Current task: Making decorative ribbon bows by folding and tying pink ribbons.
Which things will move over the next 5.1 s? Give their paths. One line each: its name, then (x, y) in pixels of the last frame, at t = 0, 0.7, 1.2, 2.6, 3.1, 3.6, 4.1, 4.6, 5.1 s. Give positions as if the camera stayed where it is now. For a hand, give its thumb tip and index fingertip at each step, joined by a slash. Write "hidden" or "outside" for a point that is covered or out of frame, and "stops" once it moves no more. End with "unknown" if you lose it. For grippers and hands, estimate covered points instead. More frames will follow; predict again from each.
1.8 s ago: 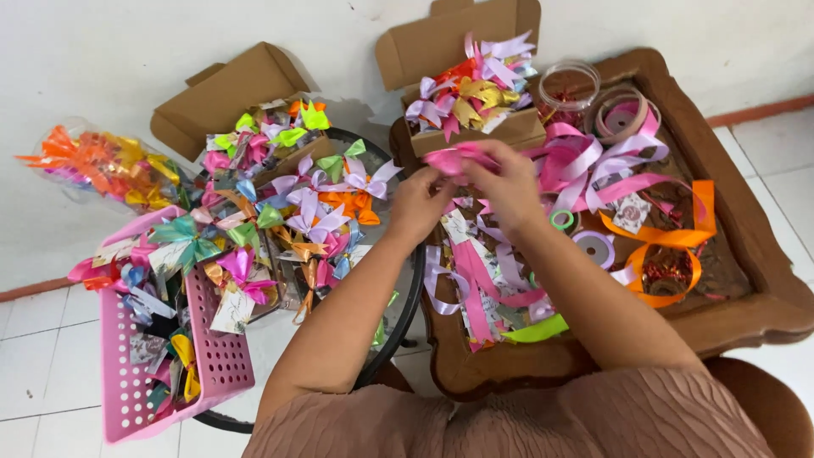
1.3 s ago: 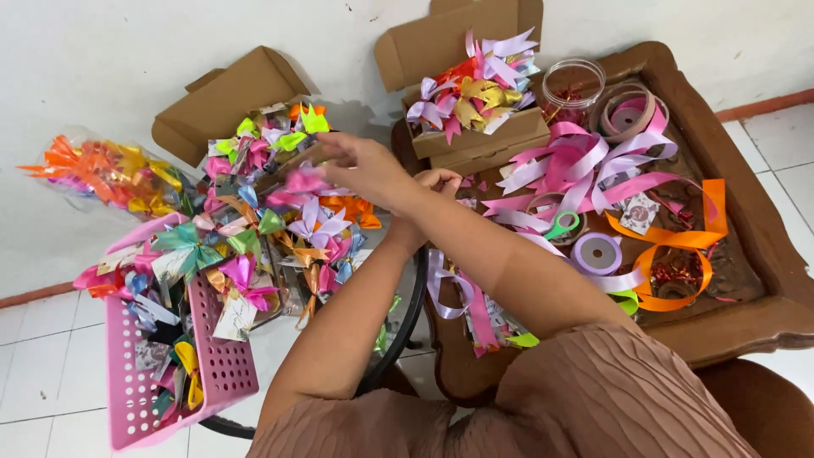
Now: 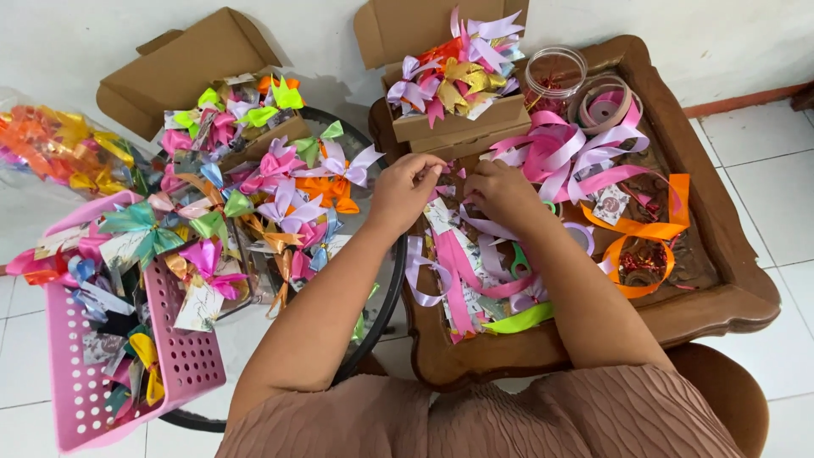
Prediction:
lavender ribbon: (490, 235) (490, 235) (490, 235) (461, 168) (466, 207) (470, 165) (471, 123) (446, 148) (441, 153)
pink ribbon strip: (466, 265) (459, 177) (455, 231) (468, 234) stops
left hand: (437, 169)/(443, 165) (450, 172)/(460, 138) (448, 178)/(453, 192) (438, 176)/(439, 137) (452, 199)/(461, 210) (415, 161)/(415, 177) (440, 171)/(440, 171) stops
right hand: (471, 200)/(470, 192) (480, 188)/(477, 183) (481, 161)/(479, 153) (480, 174)/(483, 193) (464, 212)/(473, 226) (533, 145)/(524, 157) (494, 158)/(490, 151) (451, 173)/(461, 170) (447, 173)/(454, 173)

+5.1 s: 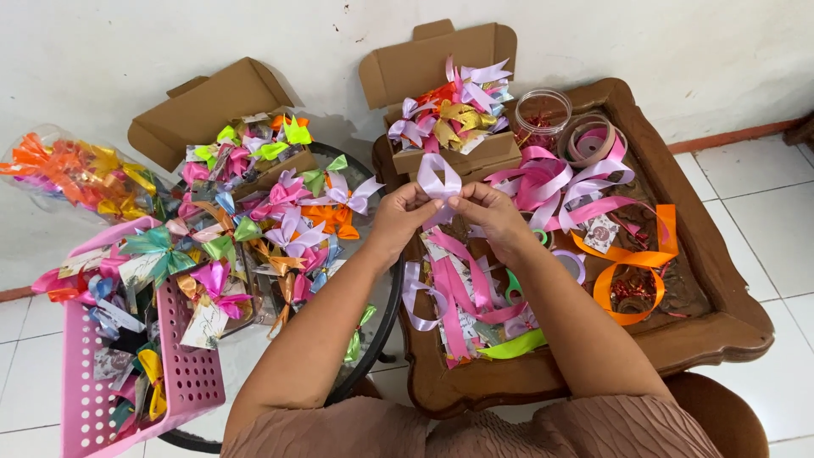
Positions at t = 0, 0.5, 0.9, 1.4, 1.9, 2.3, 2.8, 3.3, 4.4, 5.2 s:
lavender ribbon: (439, 181) (435, 181) (432, 186) (442, 184) (444, 181) (446, 182) (445, 184) (458, 197) (441, 208) (446, 202)
left hand: (443, 203)/(440, 196) (443, 205)/(438, 199) (439, 204)/(436, 202) (453, 209)/(446, 205) (449, 206)/(447, 202) (448, 204)/(447, 200) (447, 202)/(444, 205) (451, 223)/(446, 222) (449, 214)/(446, 210) (445, 206)/(442, 201)
right hand: (447, 200)/(454, 201) (445, 209)/(450, 199) (451, 210)/(453, 199) (454, 206)/(457, 203) (453, 206)/(458, 203) (452, 208)/(458, 203) (456, 208)/(460, 205) (479, 162)/(459, 187) (456, 211)/(457, 203) (496, 216)/(497, 212)

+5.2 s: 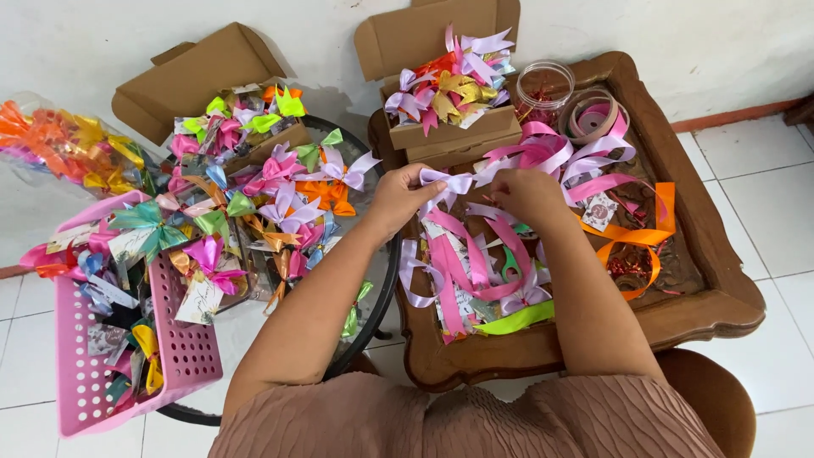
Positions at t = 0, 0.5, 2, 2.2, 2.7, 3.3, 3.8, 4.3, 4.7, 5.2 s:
lavender ribbon: (446, 183) (447, 185) (447, 186) (447, 185) (443, 184) (437, 185) (435, 185) (436, 186) (426, 174) (428, 175)
left hand: (445, 187)/(442, 182) (444, 190)/(443, 184) (444, 189)/(444, 186) (444, 190)/(442, 185) (442, 187)/(440, 183) (437, 193)/(439, 185) (435, 193)/(439, 185) (429, 187)/(432, 177) (418, 173)/(420, 168) (426, 168)/(424, 160)
right hand: (497, 198)/(498, 194) (492, 206)/(496, 202) (473, 206)/(476, 198) (458, 210)/(472, 197) (461, 195)/(472, 194) (452, 181)/(448, 172) (448, 183)/(446, 180) (456, 176)/(455, 173) (438, 196)/(431, 193) (428, 191)/(429, 183)

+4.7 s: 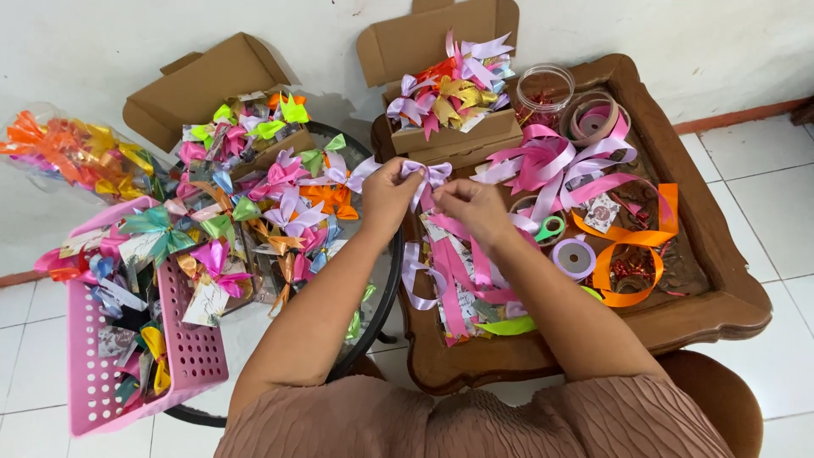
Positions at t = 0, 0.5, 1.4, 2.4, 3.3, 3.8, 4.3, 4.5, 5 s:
lavender ribbon: (426, 176) (428, 177) (443, 203) (445, 201) (442, 194) (433, 178) (438, 193) stops
left hand: (419, 175)/(420, 170) (425, 169)/(424, 162) (447, 200)/(441, 195) (445, 202)/(447, 194) (447, 189)/(447, 184) (435, 174)/(431, 172) (445, 187)/(440, 179) (444, 196)/(443, 191) (447, 196)/(443, 198)
right hand: (438, 197)/(432, 194) (429, 192)/(429, 184) (451, 194)/(452, 189) (454, 180)/(446, 178) (449, 188)/(450, 180) (444, 185)/(448, 194) (446, 182)/(445, 168) (444, 185)/(445, 180) (445, 181)/(445, 180)

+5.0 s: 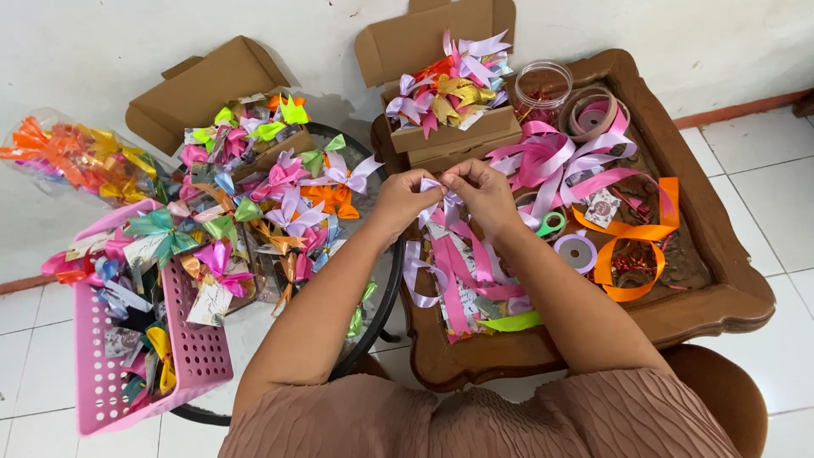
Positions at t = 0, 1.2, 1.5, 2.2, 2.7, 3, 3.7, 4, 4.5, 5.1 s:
lavender ribbon: (439, 196) (417, 182) (426, 179) (433, 184) (430, 178) (431, 179) (436, 179) (435, 181) (458, 164) (376, 148)
left hand: (445, 193)/(442, 195) (425, 172)/(428, 170) (427, 172)/(424, 168) (438, 184)/(436, 175) (436, 177)/(432, 171) (439, 180)/(435, 173) (440, 184)/(436, 171) (440, 187)/(436, 176) (437, 171)/(433, 150) (438, 186)/(437, 183)
right hand: (443, 178)/(443, 177) (433, 190)/(428, 172) (449, 180)/(443, 163) (450, 167)/(462, 150) (438, 184)/(442, 179) (442, 181)/(444, 182) (442, 175)/(443, 175) (444, 173)/(447, 174) (474, 153)/(474, 153) (396, 132)/(399, 125)

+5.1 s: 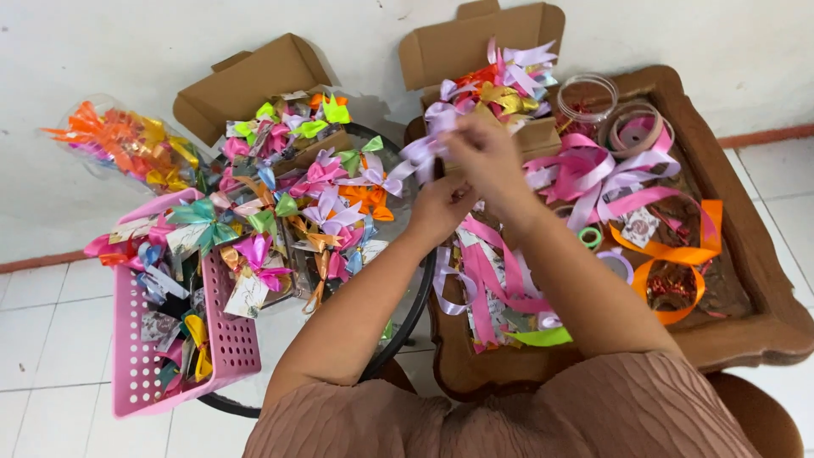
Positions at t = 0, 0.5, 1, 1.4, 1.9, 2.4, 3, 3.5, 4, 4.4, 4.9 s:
lavender ribbon: (420, 153) (327, 193) stops
pink ribbon strip: (492, 239) (492, 239) (492, 239) (484, 217) (482, 201) (482, 221) (552, 241) (552, 241) (552, 241) hidden hidden
pink ribbon strip: (477, 299) (477, 299) (477, 299) (477, 299) (477, 299) (477, 299) (489, 289) (495, 261) (496, 198) (484, 196) (478, 204)
white printed paper tag: hidden hidden hidden hidden (465, 230) (465, 230) (474, 220) (493, 213) (522, 187) (528, 180) (528, 180)
left hand: (474, 195)/(473, 192) (472, 191)/(474, 184) (459, 177)/(467, 163) (481, 196)/(487, 178) (469, 186)/(470, 186) (461, 170)/(464, 160) (466, 177)/(468, 169) (483, 196)/(480, 192) (468, 178)/(466, 197) (464, 176)/(466, 194) (464, 174)/(478, 207)
right hand: (443, 139)/(447, 132) (380, 164)/(370, 158) (487, 215)/(491, 213) (490, 220)/(491, 217) (497, 214)/(490, 217) (479, 206)/(483, 200) (472, 229)/(470, 214) (488, 204)/(481, 193) (520, 185)/(512, 174) (488, 194)/(488, 207) (492, 204)/(494, 214)

